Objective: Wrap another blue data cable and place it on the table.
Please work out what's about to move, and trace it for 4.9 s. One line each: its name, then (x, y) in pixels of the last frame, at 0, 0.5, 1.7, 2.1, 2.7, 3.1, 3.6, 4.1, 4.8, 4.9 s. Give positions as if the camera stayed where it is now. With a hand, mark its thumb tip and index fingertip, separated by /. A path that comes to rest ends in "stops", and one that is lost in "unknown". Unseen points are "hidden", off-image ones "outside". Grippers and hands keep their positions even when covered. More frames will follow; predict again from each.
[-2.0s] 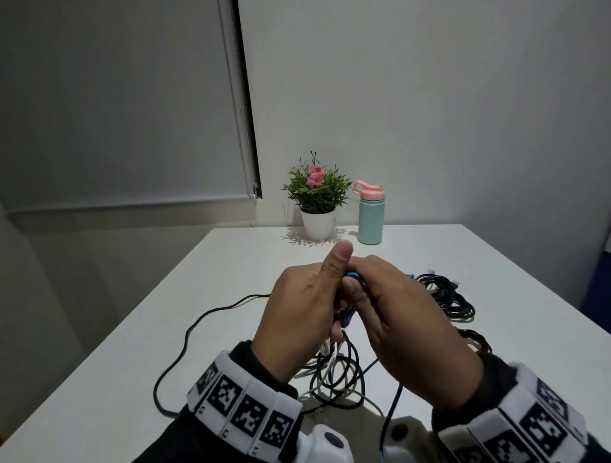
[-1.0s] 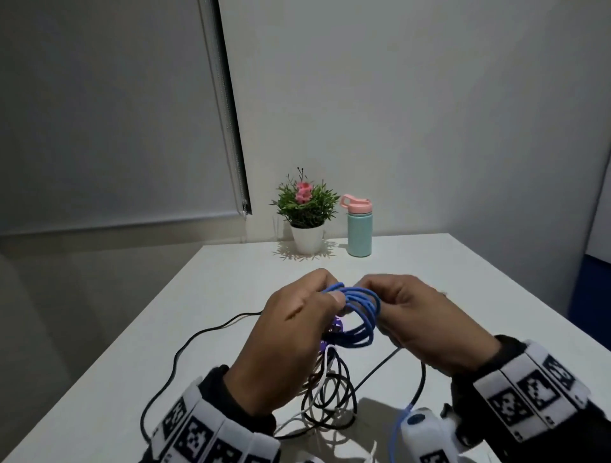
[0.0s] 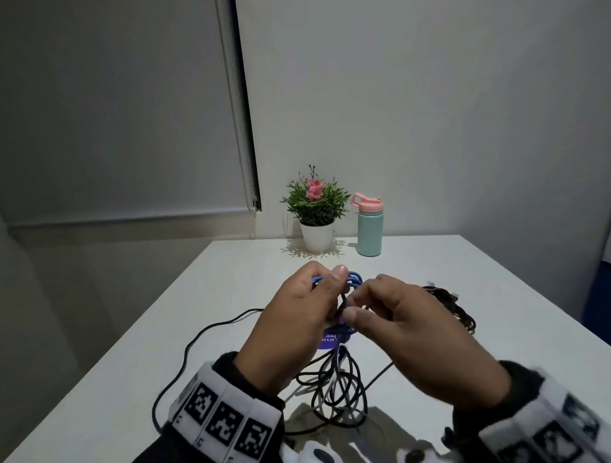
blue data cable: (342, 301) (330, 294) (284, 278) (314, 302) (344, 286) (345, 290) (350, 305) (350, 291) (329, 278) (323, 276)
left hand: (347, 266)/(338, 300) (323, 266)/(318, 290) (292, 262)/(273, 286) (323, 279)/(301, 308) (327, 248)/(326, 290) (330, 257)/(355, 259) (336, 266)/(346, 297) (337, 279)/(340, 296) (316, 264)/(328, 277) (310, 261)/(321, 275)
right hand: (345, 309)/(347, 321) (392, 269)/(394, 299) (422, 257)/(439, 266) (412, 272)/(402, 226) (356, 310)/(328, 304) (345, 295)/(334, 325) (359, 311)/(361, 303) (359, 310)/(364, 318) (366, 283)/(371, 305) (376, 288)/(370, 303)

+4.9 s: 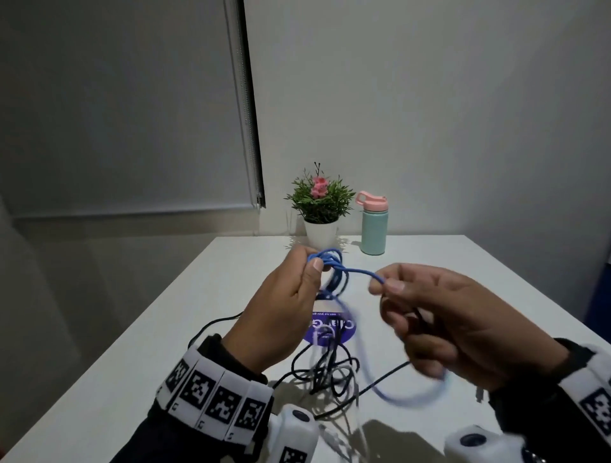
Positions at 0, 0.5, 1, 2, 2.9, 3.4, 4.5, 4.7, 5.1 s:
blue data cable: (331, 272) (299, 256) (327, 286) (374, 309) (363, 284) (357, 302) (377, 328) (370, 313) (370, 307)
left hand: (318, 257)/(329, 271) (283, 244)/(291, 256) (321, 264)/(328, 283) (383, 306)/(379, 278) (355, 259)/(361, 288) (337, 299)/(343, 294) (390, 337)/(370, 335) (381, 310)/(369, 313) (373, 291)/(385, 278)
right hand: (386, 285)/(379, 300) (429, 256)/(440, 285) (402, 278)/(402, 244) (383, 297)/(364, 301) (356, 309)/(356, 317) (377, 296)/(386, 314) (412, 260)/(417, 269) (377, 303)/(390, 319) (378, 313)/(393, 329)

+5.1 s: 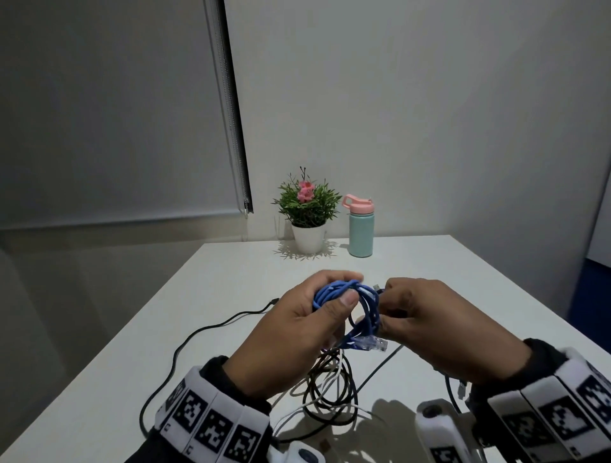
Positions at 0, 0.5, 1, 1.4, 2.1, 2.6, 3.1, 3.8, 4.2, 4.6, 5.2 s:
blue data cable: (350, 311) (325, 280) (344, 296) (340, 327) (334, 303) (339, 309) (321, 307) (334, 299) (326, 283) (327, 293) (339, 313)
left hand: (351, 295)/(363, 282) (328, 267)/(335, 285) (345, 274)/(350, 297) (335, 307)/(349, 321) (319, 280)/(328, 294) (320, 298)/(324, 300) (316, 296)/(312, 300) (329, 287)/(343, 292) (323, 287)/(339, 283) (335, 273)/(335, 300) (323, 297)/(333, 310)
right hand: (358, 317)/(374, 332) (338, 300)/(333, 299) (354, 308)/(351, 313) (351, 293)/(368, 316) (357, 289)/(375, 312) (364, 297)/(377, 307) (382, 275)/(420, 288) (367, 277)/(367, 271) (337, 309)/(328, 303) (326, 323)/(335, 321) (353, 291)/(366, 311)

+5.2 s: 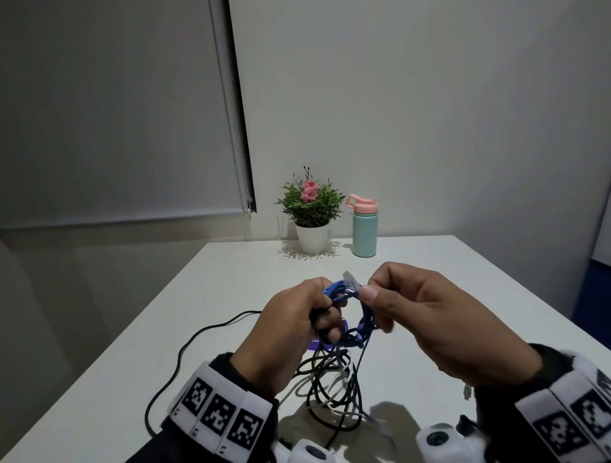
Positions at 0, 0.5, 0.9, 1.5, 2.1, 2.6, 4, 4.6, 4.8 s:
blue data cable: (346, 312) (362, 321) (342, 300) (336, 311) (353, 315) (339, 293) (344, 302) (356, 305) (355, 311)
left hand: (330, 296)/(340, 309) (351, 289)/(361, 310) (340, 288)/(345, 295) (325, 300)/(338, 310) (349, 303)/(363, 301) (337, 301)/(349, 299) (337, 274)/(339, 292) (359, 300)/(359, 286) (358, 294)/(362, 294)
right hand: (361, 290)/(373, 310) (379, 285)/(375, 299) (376, 294)/(363, 301) (381, 313)/(391, 330) (363, 303)/(374, 323) (343, 311)/(343, 315) (367, 283)/(366, 300) (366, 290)/(360, 310) (365, 299)/(355, 313)

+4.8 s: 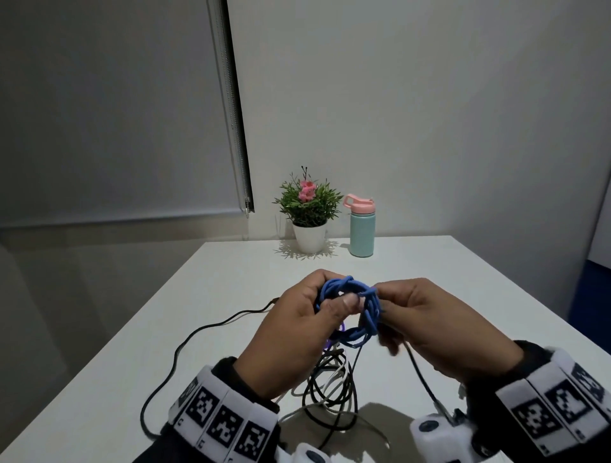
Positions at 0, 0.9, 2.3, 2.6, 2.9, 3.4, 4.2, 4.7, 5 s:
blue data cable: (350, 310) (328, 296) (346, 298) (358, 310) (340, 287) (332, 279) (327, 282) (411, 341) (409, 348)
white data cable: (329, 391) (329, 391) (329, 391) (329, 391) (329, 391) (329, 391) (329, 391) (329, 391) outside
left hand: (353, 294)/(357, 294) (332, 275)/(330, 293) (336, 280)/(348, 273) (348, 285)/(355, 284) (328, 280)/(331, 266) (314, 271)/(317, 258) (322, 275)/(331, 256) (291, 375)/(293, 375) (283, 373)/(290, 374)
right hand: (360, 299)/(350, 313) (348, 307)/(349, 324) (358, 294)/(347, 273) (357, 303)/(350, 281) (355, 297)/(366, 299) (358, 287)/(362, 286) (347, 298)/(352, 284) (425, 335)/(421, 329) (365, 364)/(339, 336)

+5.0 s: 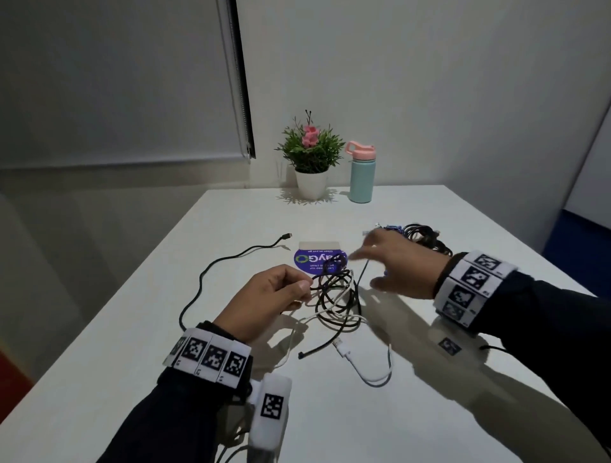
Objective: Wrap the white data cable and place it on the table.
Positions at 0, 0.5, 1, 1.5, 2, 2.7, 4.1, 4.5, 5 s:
blue data cable: (409, 267) (407, 282) stops
white data cable: (339, 325) (366, 239) (389, 295) (366, 292) (374, 279) (366, 298) (364, 312) (330, 303) (373, 280)
left hand: (303, 284)/(308, 285) (295, 297)/(305, 295) (302, 274)/(312, 284) (344, 307)/(350, 328) (322, 279)/(331, 292) (354, 315)/(335, 342) (355, 299)/(366, 339) (300, 252)/(327, 245) (333, 272)/(338, 300)
right hand: (370, 280)/(348, 259) (409, 200)/(404, 209) (427, 250)/(430, 225) (380, 277)/(377, 289) (423, 261)/(410, 255) (376, 283)/(371, 289) (364, 307)/(370, 320) (349, 348)/(344, 353) (405, 261)/(405, 279)

